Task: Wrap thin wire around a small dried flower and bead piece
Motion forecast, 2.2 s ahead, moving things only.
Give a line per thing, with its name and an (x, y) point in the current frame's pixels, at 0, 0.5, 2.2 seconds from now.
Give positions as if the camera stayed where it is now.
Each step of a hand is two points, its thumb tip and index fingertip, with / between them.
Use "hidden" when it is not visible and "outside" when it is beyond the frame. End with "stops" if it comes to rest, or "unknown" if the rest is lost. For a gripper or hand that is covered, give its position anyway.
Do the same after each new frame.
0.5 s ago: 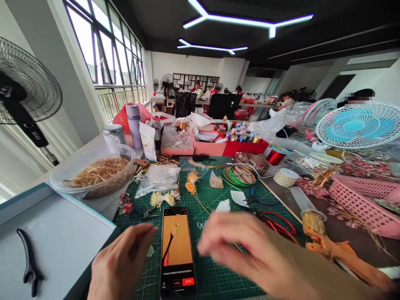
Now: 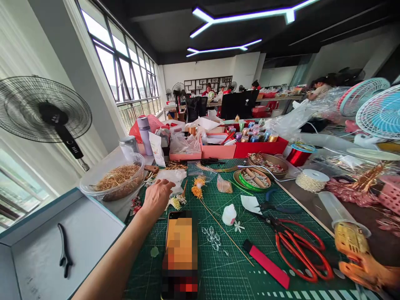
left hand: (172, 189)/(175, 187) (172, 184)/(171, 182) (165, 181)/(170, 180)

